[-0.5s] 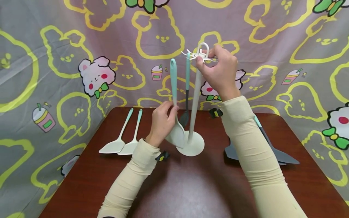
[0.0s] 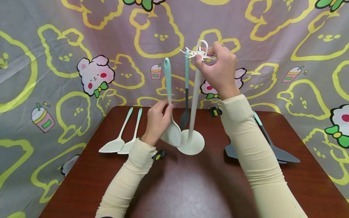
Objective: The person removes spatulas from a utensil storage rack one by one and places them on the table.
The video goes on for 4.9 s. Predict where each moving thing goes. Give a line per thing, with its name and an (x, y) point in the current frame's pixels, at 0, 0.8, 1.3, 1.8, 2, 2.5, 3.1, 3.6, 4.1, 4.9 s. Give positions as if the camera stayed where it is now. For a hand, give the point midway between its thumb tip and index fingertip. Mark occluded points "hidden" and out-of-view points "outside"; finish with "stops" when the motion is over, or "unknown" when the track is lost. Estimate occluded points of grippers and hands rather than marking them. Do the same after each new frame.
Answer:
white spatula with mint handle: (170, 103) (162, 103) (161, 107) (161, 109) (161, 111) (160, 114) (156, 117) (154, 119) (154, 120) (155, 126)
left hand: (173, 104) (164, 104) (163, 106) (163, 108) (163, 110) (161, 113) (158, 114) (155, 116) (154, 117) (156, 123)

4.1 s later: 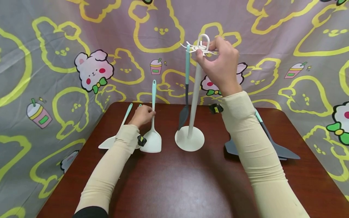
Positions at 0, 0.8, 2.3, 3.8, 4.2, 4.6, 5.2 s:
white spatula with mint handle: (153, 117) (154, 123) stops
left hand: (154, 114) (156, 120) (155, 123) (154, 125) (154, 126) (154, 127) (152, 117)

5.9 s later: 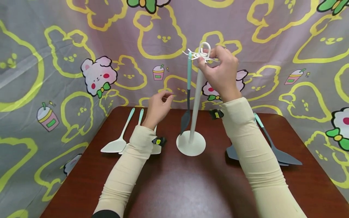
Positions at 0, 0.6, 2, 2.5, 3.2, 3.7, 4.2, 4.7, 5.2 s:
left hand: (173, 96) (182, 93) (192, 93) (189, 92) stops

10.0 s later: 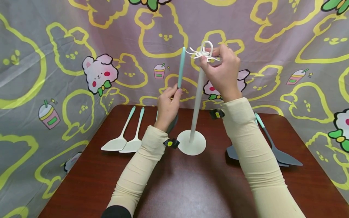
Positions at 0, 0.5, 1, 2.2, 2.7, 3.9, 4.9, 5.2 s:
dark grey spatula with mint handle: (179, 90) (178, 91) (175, 93) (172, 98) (171, 100) (174, 108) (173, 117) (172, 119)
left hand: (181, 87) (180, 88) (178, 88) (175, 91) (174, 93) (176, 101) (175, 109) (174, 111)

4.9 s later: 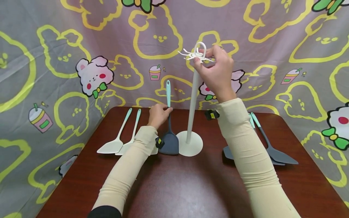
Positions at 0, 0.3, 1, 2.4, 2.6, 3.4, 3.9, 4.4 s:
dark grey spatula with mint handle: (169, 117) (169, 119) (170, 123) (171, 130) (171, 131) stops
left hand: (171, 110) (170, 112) (171, 114) (171, 125) (170, 126) (170, 130) (171, 131) unknown

